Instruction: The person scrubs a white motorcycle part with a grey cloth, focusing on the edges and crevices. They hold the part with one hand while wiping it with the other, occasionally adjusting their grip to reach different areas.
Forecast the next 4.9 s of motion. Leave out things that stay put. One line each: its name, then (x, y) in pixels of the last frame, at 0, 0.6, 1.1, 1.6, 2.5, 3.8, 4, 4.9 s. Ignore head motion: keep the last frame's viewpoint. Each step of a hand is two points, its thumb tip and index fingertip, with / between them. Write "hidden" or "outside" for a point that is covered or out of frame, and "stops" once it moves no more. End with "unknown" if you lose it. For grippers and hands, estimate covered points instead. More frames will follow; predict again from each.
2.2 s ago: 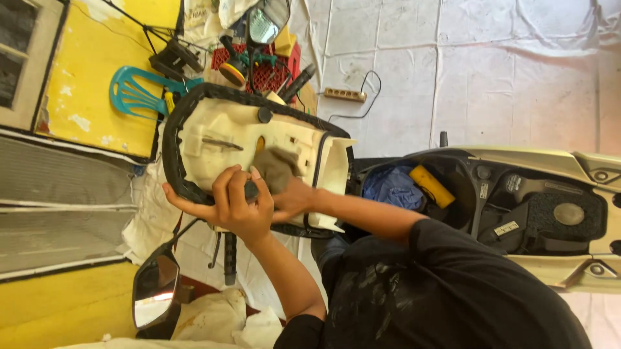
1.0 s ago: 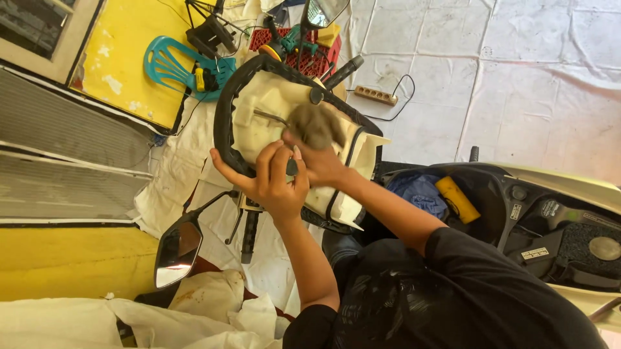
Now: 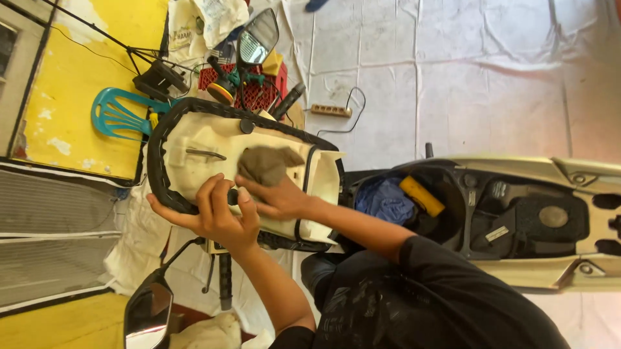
grey cloth: (266, 165) (272, 143) (266, 156) (270, 172) (275, 186) (266, 163) (265, 161) (262, 178)
left hand: (248, 189)/(235, 188) (252, 200)/(244, 181) (250, 196)/(244, 179) (248, 196)/(244, 185) (245, 194)/(248, 183) (248, 192)/(244, 182) (247, 189)/(245, 180) (244, 194)/(237, 188)
right hand: (253, 204)/(236, 178) (249, 189)/(236, 149) (252, 202)/(236, 175) (262, 222)/(246, 198) (259, 230)/(245, 203) (259, 218)/(247, 187) (258, 209)/(245, 176) (261, 225)/(238, 206)

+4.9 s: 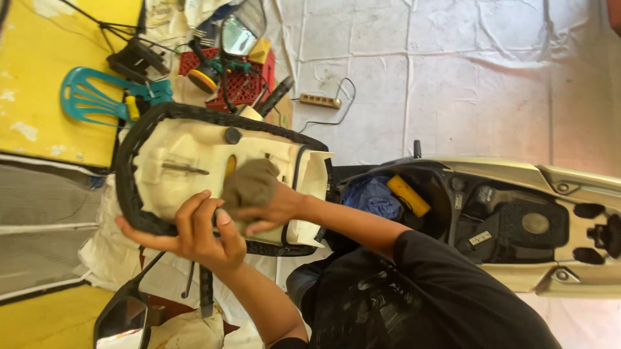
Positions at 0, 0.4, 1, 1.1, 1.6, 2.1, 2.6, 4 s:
white motorcycle seat with black trim: (225, 179) (218, 167) (217, 175) (218, 166) (234, 181) (269, 184) (293, 196) (256, 204)
grey cloth: (249, 185) (255, 190) (260, 169) (250, 133) (254, 149) (287, 160) (303, 177) (279, 192)
left hand: (230, 213)/(222, 204) (218, 203)/(218, 193) (217, 198)/(218, 180) (215, 195)/(213, 177) (231, 209)/(225, 187) (256, 207)/(243, 185) (203, 179)/(220, 150) (152, 169)/(149, 180)
right hand: (250, 236)/(225, 215) (249, 241)/(232, 224) (249, 209)/(234, 179) (237, 180)/(222, 143) (235, 194)/(225, 147) (262, 197)/(261, 152) (271, 216)/(269, 171) (247, 235)/(250, 181)

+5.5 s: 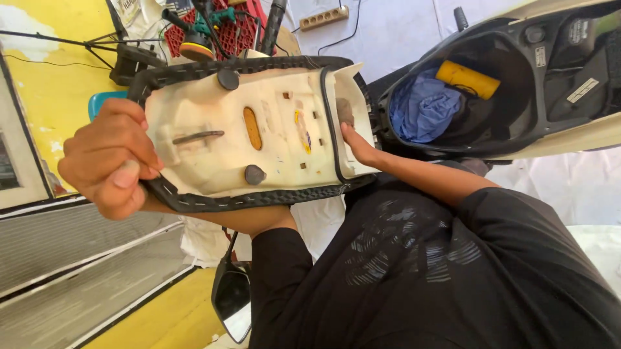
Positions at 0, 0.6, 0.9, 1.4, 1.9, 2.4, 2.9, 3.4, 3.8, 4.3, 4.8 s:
white motorcycle seat with black trim: (257, 134) (257, 141) (258, 153) (280, 174) (271, 154) (260, 157) (264, 178) (264, 181) (256, 184) (244, 188) (244, 170)
grey cloth: (344, 113) (345, 127) (360, 158) (340, 145) (348, 166) (348, 167) (357, 176) (355, 156) (356, 152) (366, 170) (361, 176)
left hand: (132, 174)/(149, 180) (127, 173)/(141, 179) (125, 183)/(146, 187) (132, 197)/(151, 205) (121, 194)/(141, 196) (114, 190)/(134, 197) (116, 181)/(147, 189) (116, 186)/(137, 193) (115, 190)/(138, 194) (106, 194)/(130, 201) (108, 189)/(131, 194)
right hand: (344, 125)/(335, 122) (342, 137)/(330, 133) (344, 161)/(346, 163) (349, 120)/(333, 138) (343, 144)/(340, 167) (339, 159)/(345, 173) (339, 152)/(354, 173) (345, 153)/(339, 162) (348, 155)/(345, 155) (356, 179)/(357, 179) (352, 179)/(357, 174)

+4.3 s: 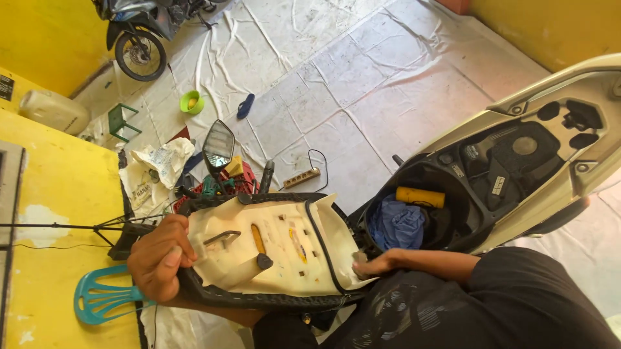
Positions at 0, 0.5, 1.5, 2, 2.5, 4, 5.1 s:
white motorcycle seat with black trim: (269, 249) (266, 241) (259, 232) (253, 224) (266, 212) (253, 213) (208, 246)
grey cloth: (360, 260) (356, 264) (358, 266) (352, 256) (357, 240) (351, 228) (354, 265)
left hand: (177, 259)/(187, 270) (173, 262)/(184, 269) (188, 248)/(188, 260) (181, 246)/(190, 256) (185, 239)/(197, 251) (191, 239)/(203, 248) (154, 263)/(173, 270)
right hand: (353, 268)/(355, 273) (349, 266)/(353, 266) (347, 260)/(355, 273) (354, 239)/(372, 264) (343, 249)/(346, 250) (335, 223)/(329, 236) (353, 251)/(348, 267)

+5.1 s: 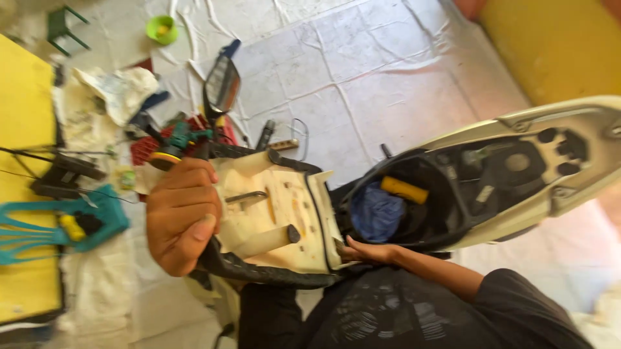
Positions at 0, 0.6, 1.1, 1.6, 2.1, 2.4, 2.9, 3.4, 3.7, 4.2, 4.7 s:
white motorcycle seat with black trim: (269, 213) (309, 218) (304, 217) (316, 220) (297, 241) (292, 239) (295, 235) (299, 230) (301, 223) stops
grey cloth: (344, 252) (352, 257) (353, 250) (352, 254) (357, 251) (351, 245) (354, 242) (350, 228) (354, 239) (351, 235) (359, 219)
left hand: (209, 225)/(213, 236) (232, 235)/(239, 243) (209, 235)/(224, 242) (224, 222)/(239, 233) (222, 242)/(239, 249) (216, 242)/(232, 249) (220, 241)/(236, 246) (223, 238)/(239, 243) (223, 233)/(238, 239) (218, 230)/(235, 237) (214, 232)/(231, 239)
right hand: (347, 239)/(336, 253) (363, 259)/(353, 257) (355, 254)/(346, 260) (342, 234)/(344, 253) (347, 236)/(348, 249) (342, 225)/(339, 241) (344, 225)/(343, 233) (349, 234)/(350, 237) (354, 242)/(359, 245) (347, 231)/(356, 243) (371, 249)/(381, 238)

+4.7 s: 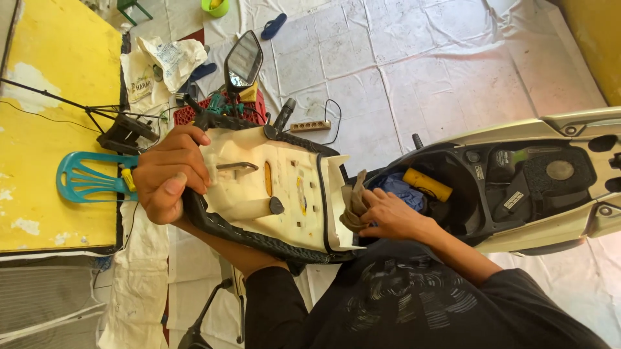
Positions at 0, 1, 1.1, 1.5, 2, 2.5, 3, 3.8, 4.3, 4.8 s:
white motorcycle seat with black trim: (268, 189) (274, 178) (274, 177) (273, 182) (268, 192) (269, 193) (269, 193) (261, 197) stops
grey cloth: (354, 203) (361, 197) (359, 194) (355, 219) (349, 227) (352, 221) (354, 222) (346, 211) (348, 207) (349, 204)
left hand: (178, 178)/(203, 190) (187, 176)/(212, 187) (190, 177)/(214, 187) (193, 176)/(219, 187) (187, 180)/(212, 191) (187, 182)/(212, 192) (189, 183)/(214, 193) stops
right hand: (360, 233)/(373, 225) (351, 197)/(355, 192) (347, 204)/(350, 202) (347, 208)/(346, 213) (345, 217)/(342, 218) (347, 217)/(348, 220) (347, 214)/(345, 215) (348, 191)/(338, 196) (346, 184)/(337, 190) (345, 182)/(337, 189)

